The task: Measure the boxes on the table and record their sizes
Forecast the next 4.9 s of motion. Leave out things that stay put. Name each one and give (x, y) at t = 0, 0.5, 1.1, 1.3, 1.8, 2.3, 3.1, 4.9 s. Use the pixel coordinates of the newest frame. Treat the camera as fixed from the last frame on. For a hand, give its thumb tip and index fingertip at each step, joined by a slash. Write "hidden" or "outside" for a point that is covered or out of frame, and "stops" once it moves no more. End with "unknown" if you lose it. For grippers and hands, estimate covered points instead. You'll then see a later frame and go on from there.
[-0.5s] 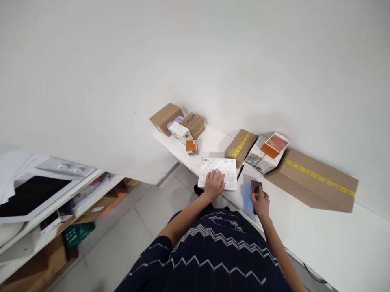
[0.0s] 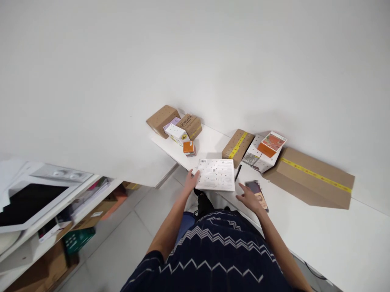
large white dotted avocado box: (215, 174) (248, 172) (347, 173) (342, 172) stops
small orange box with colorful side: (189, 148) (189, 148) (189, 148) (189, 148) (188, 148) (222, 180) (221, 182) (222, 176)
left hand: (199, 172)/(195, 171) (216, 185)/(218, 177) (295, 180)/(295, 164) (234, 159)/(234, 154) (196, 150)/(188, 147) (216, 181)/(215, 175) (220, 193)/(217, 181) unknown
right hand: (237, 195)/(238, 183) (271, 204)/(276, 182) (370, 210)/outside (358, 214)/(371, 215) (247, 185)/(248, 184) (235, 187)/(234, 186) (227, 192)/(226, 184) (225, 188)/(224, 182)

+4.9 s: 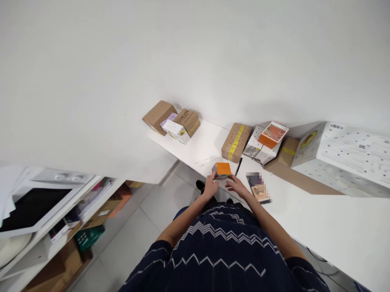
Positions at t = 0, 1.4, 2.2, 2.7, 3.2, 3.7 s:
black pen: (238, 166) (239, 167) (257, 174) (237, 169) stops
right hand: (227, 182)/(225, 176) (237, 172)/(239, 171) (247, 172)/(247, 173) (228, 168)/(227, 168) stops

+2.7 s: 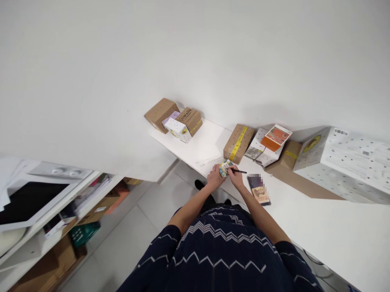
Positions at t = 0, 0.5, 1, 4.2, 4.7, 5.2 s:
smartphone: (259, 190) (259, 190) (259, 190) (229, 187) (254, 190) (252, 189)
small orange box with colorful side: (225, 169) (225, 168) (225, 169) (226, 162) (226, 167) (220, 151)
left hand: (225, 178)/(219, 164) (225, 178)/(220, 164) (225, 177)/(220, 164) (223, 172)/(220, 165) (224, 177)/(219, 164) (222, 160)/(212, 150)
right hand: (229, 169)/(228, 169) (229, 169)/(227, 170) (229, 169)/(227, 170) (234, 177)/(221, 177) (248, 190)/(253, 182) (247, 190)/(252, 182)

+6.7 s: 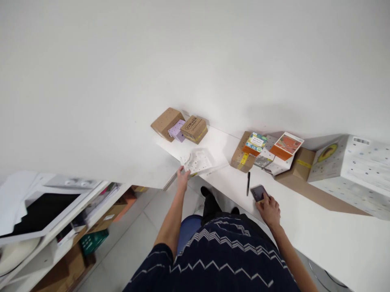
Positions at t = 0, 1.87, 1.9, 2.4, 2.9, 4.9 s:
smartphone: (263, 200) (269, 207) stops
small white dotted avocado box: (196, 162) (218, 176) (220, 177) (229, 179) (226, 180) (224, 180)
left hand: (189, 170)/(183, 166) (217, 188)/(207, 178) (219, 189)/(209, 178) (218, 192)/(214, 181) (211, 187)/(208, 185) (225, 195)/(214, 183)
right hand: (258, 202)/(264, 194) (226, 191)/(226, 187) (226, 191)/(225, 188) (231, 185)/(226, 184) (234, 189)/(234, 186) (249, 185)/(251, 191)

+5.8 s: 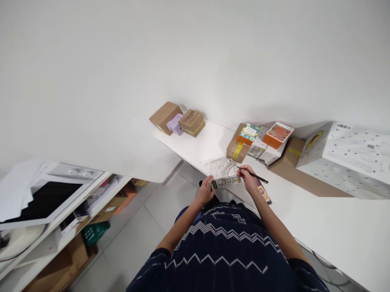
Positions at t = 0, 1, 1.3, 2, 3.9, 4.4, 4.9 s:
smartphone: (263, 192) (263, 192) (263, 192) (263, 192) (231, 187) stops
black pen: (255, 176) (241, 176) (240, 175) (248, 171) (242, 172) stops
left hand: (214, 189)/(215, 179) (226, 194)/(230, 179) stops
right hand: (241, 169)/(241, 168) (232, 172)/(231, 173) (232, 172)/(231, 173) (245, 173)/(245, 177) (236, 179)/(222, 181) stops

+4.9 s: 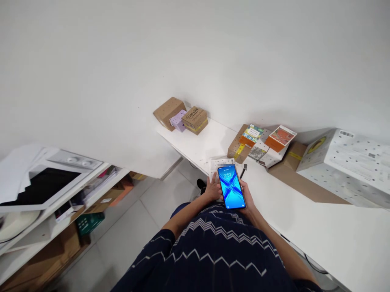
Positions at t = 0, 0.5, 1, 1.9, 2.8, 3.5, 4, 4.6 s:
smartphone: (231, 187) (254, 186) (259, 192) (259, 193) (259, 194) (252, 190) stops
small white dotted avocado box: (221, 165) (223, 170) (217, 171) (230, 132) stops
small brown printed cardboard box: (194, 120) (194, 120) (194, 120) (194, 120) (205, 143) (206, 147) (205, 144) (204, 144)
right hand: (236, 179)/(223, 179) (252, 182)/(255, 179) (253, 193)/(261, 187) (255, 191)/(263, 190) (254, 185)/(266, 187) (214, 152)/(217, 151) (210, 162)/(211, 156) (213, 150)/(213, 152)

